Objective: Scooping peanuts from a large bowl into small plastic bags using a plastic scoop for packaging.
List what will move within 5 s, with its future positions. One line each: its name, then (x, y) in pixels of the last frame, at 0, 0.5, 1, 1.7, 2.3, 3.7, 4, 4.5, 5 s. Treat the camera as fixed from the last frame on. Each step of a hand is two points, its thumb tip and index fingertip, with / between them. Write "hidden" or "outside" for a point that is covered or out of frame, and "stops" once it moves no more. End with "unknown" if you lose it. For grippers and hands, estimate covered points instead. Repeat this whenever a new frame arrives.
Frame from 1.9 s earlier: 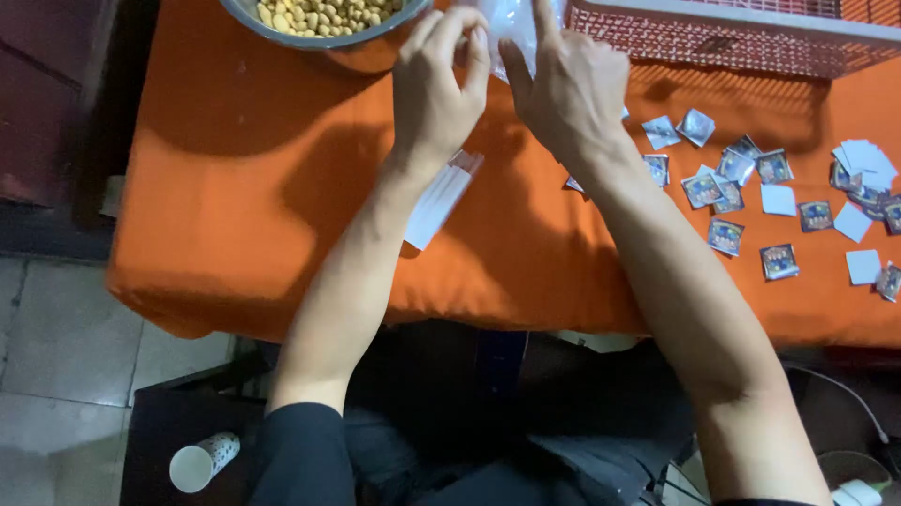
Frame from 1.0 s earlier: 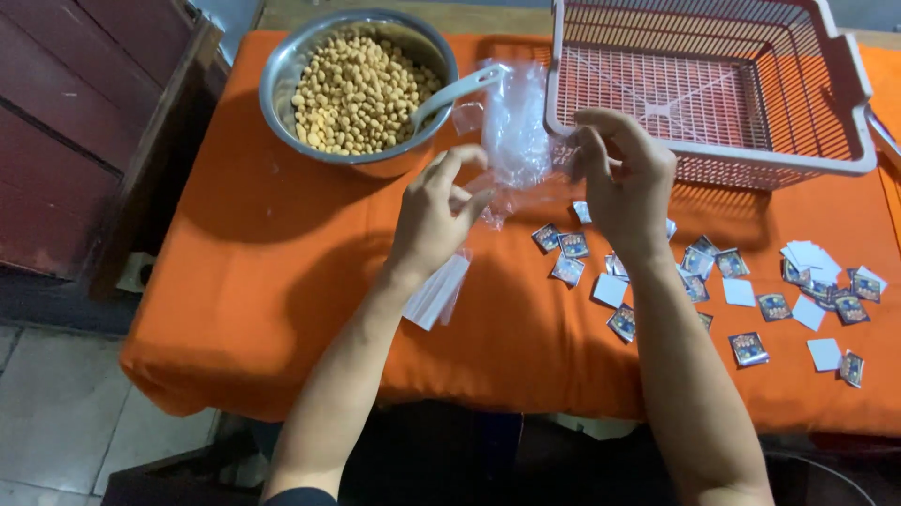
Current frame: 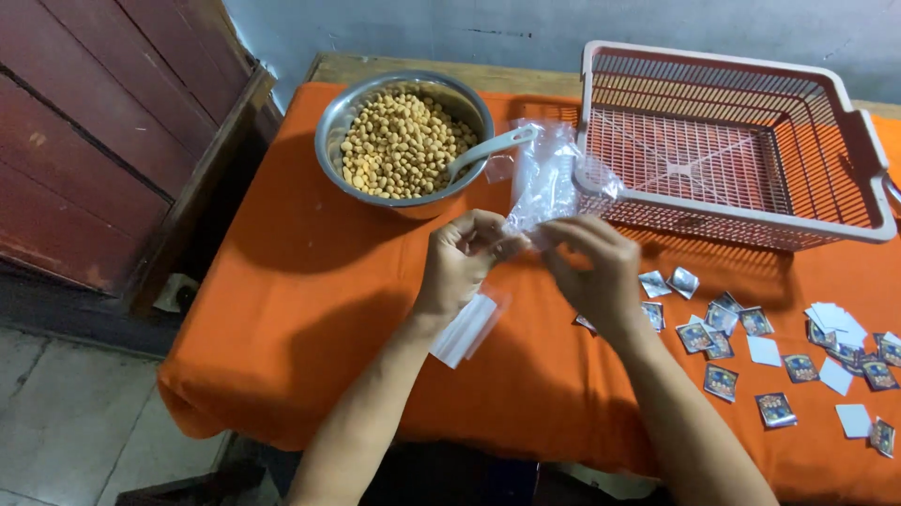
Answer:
small clear plastic bag: (560, 204) (525, 171) (533, 194) (563, 197) (522, 237) (531, 218) (521, 220) (521, 211) (522, 209)
left hand: (531, 237)/(516, 226) (507, 230)/(490, 198) (500, 233)/(508, 211) (514, 236)/(516, 226) (494, 216)/(503, 222) (499, 241)/(503, 246) (491, 240)/(489, 271) (487, 235)/(489, 266) (491, 233)/(495, 246)
right hand: (542, 240)/(536, 231) (542, 235)/(533, 229) (554, 230)/(536, 233) (554, 240)/(559, 213) (558, 238)/(545, 201) (549, 244)/(567, 246) (557, 240)/(556, 239) (552, 235)/(552, 239) (553, 230)/(550, 221)

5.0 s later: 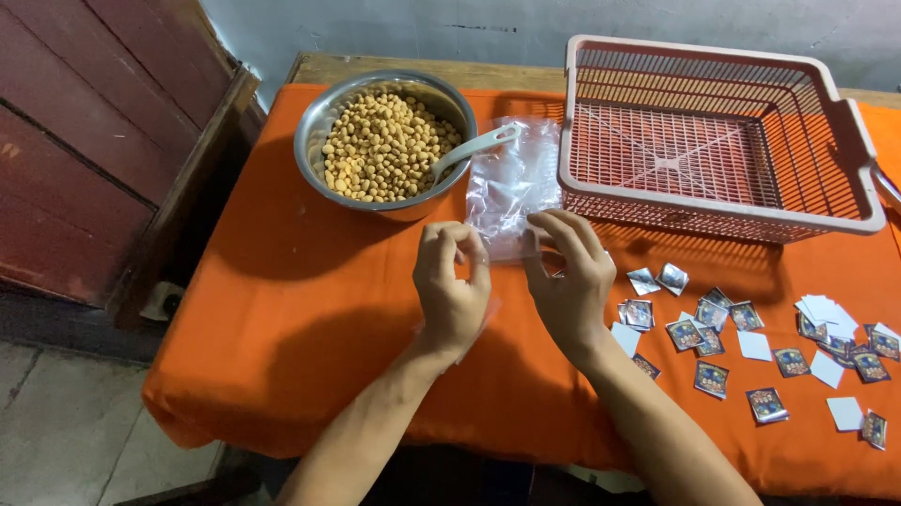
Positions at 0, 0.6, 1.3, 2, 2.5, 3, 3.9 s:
small clear plastic bag: (501, 211) (504, 217) (497, 215) (508, 262) (498, 265) (450, 249) (398, 181)
white plastic scoop: (452, 159) (452, 159) (452, 159) (452, 159) (452, 159) (452, 159) (479, 226)
steel bowl of peanuts: (386, 141) (386, 141) (386, 141) (386, 141) (386, 141) (386, 141) (416, 201)
left hand: (470, 236)/(474, 250) (473, 239)/(477, 250) (470, 244)/(480, 248) (513, 252)/(517, 230) (512, 291)/(527, 223) (486, 271)/(475, 217) (418, 185)/(385, 141)
right hand: (534, 231)/(530, 222) (541, 229)/(533, 223) (533, 230)/(528, 219) (532, 247)/(558, 188) (511, 266)/(498, 267) (487, 194)/(466, 177) (482, 224)/(484, 214)

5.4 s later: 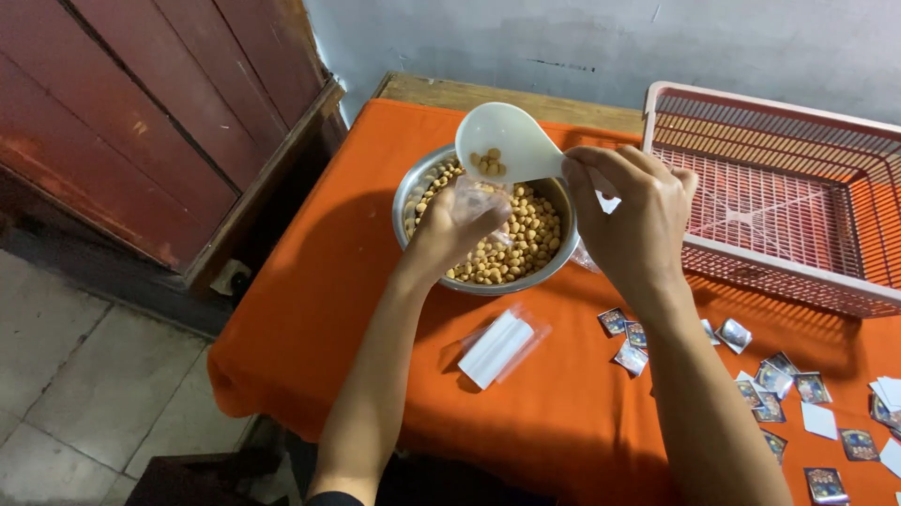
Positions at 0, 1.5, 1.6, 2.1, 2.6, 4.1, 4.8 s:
white plastic scoop: (524, 150) (560, 162) (559, 151) (546, 134) (543, 194) (549, 151) (550, 187)
left hand: (534, 207)/(507, 200) (521, 215)/(505, 179) (518, 222)/(504, 189) (516, 215)/(501, 185) (506, 208)/(488, 175) (519, 222)/(510, 194) (515, 221)/(500, 184)
right hand: (569, 161)/(565, 157) (596, 167)/(602, 160) (597, 158)/(603, 150) (583, 162)/(588, 149) (568, 192)/(565, 189) (583, 171)/(589, 158) (580, 193)/(582, 183)

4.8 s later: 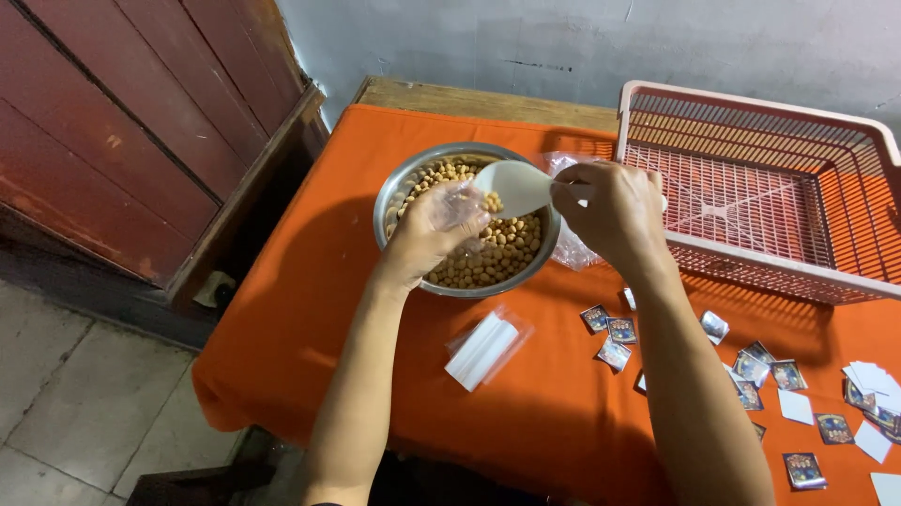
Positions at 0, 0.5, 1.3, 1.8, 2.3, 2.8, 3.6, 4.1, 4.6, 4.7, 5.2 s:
white plastic scoop: (528, 188) (495, 172) (519, 200) (534, 177) (492, 176) (519, 156) (528, 193) (491, 177) (528, 172) (519, 183) (529, 188)
left hand: (493, 224)/(477, 188) (505, 230)/(484, 210) (479, 210)/(457, 178) (493, 227)/(478, 202) (490, 228)/(473, 213) (493, 212)/(474, 193) (484, 221)/(463, 186) (496, 238)/(477, 204) (489, 222)/(470, 193) stops
right hand: (556, 194)/(558, 184) (527, 190)/(535, 168) (542, 209)/(544, 207) (567, 179)/(569, 170) (526, 187)/(534, 167) (546, 168)/(557, 157) (558, 196)/(561, 191) (520, 201)/(526, 175) (554, 183)/(548, 166) (544, 192)/(540, 181) (556, 194)/(560, 192)

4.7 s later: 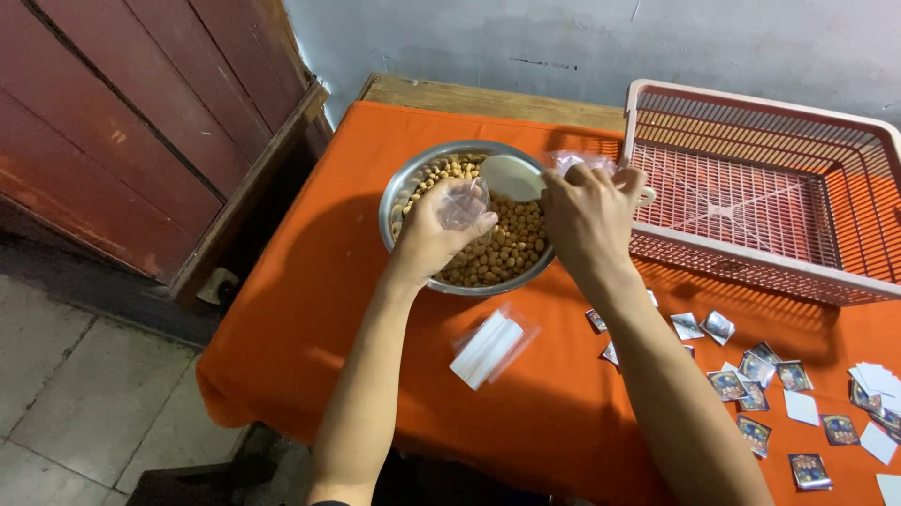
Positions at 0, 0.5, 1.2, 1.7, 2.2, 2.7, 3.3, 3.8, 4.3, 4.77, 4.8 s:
small clear plastic bag: (463, 207) (465, 210) (465, 218) (473, 230) (494, 200) (454, 182) (488, 213) (487, 220) (486, 209) (479, 205) (478, 208)
white plastic scoop: (525, 180) (535, 185) (493, 172) (491, 151) (520, 129) (519, 207) (557, 155) (526, 160) (541, 153) (530, 209) (529, 208)
left hand: (495, 218)/(477, 189) (497, 223)/(479, 191) (501, 224)/(479, 204) (516, 244)/(509, 202) (507, 238)/(498, 189) (473, 213)/(447, 167) (523, 253)/(513, 211) (522, 253)/(508, 210) (512, 241)/(502, 197) (501, 236)/(494, 188) (502, 237)/(494, 190)
right hand: (550, 189)/(547, 179) (563, 191)/(566, 189) (526, 183)/(530, 165) (480, 217)/(511, 156) (528, 170)/(550, 130) (543, 209)/(530, 195) (584, 170)/(591, 145) (554, 183)/(561, 149) (576, 165)/(573, 146) (551, 209)/(551, 200) (552, 208)/(553, 197)

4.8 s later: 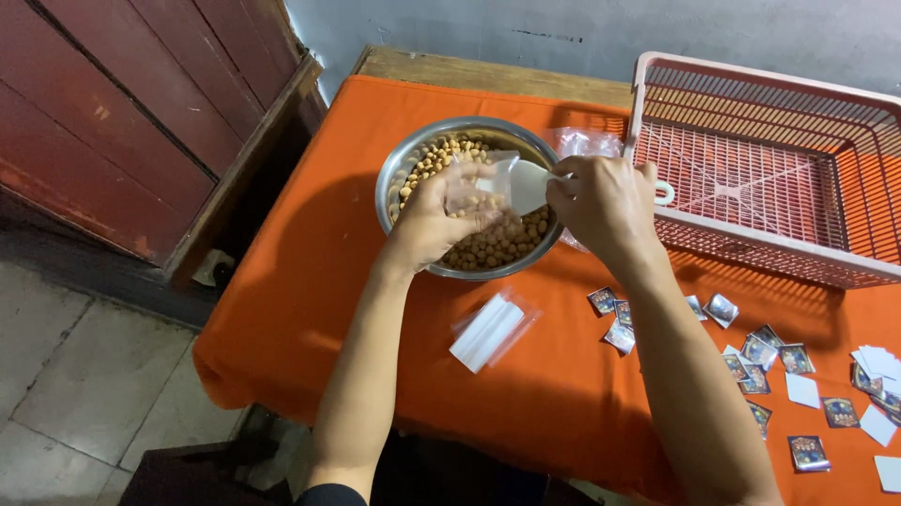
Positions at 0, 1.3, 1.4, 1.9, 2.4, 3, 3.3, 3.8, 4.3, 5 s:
small clear plastic bag: (480, 187) (485, 195) (483, 197) (489, 202) stops
white plastic scoop: (532, 187) (527, 162) (517, 171) (546, 155) (564, 146) (566, 144) (557, 139) (528, 140) (524, 190) (548, 140)
left hand: (504, 218)/(496, 168) (506, 223)/(505, 190) (513, 227)/(507, 193) (512, 235)/(506, 183) (516, 235)/(502, 191) (510, 234)/(501, 194) (516, 238)/(503, 196) (518, 237)/(510, 203) (507, 233)/(496, 197) (520, 227)/(514, 191)
right hand: (557, 187)/(557, 176) (554, 166)/(548, 153) (541, 178)/(539, 164) (573, 160)/(579, 150) (589, 152)/(595, 141) (592, 155)/(597, 143) (590, 151)/(597, 138) (561, 157)/(571, 141) (552, 185)/(552, 180) (577, 161)/(586, 140)

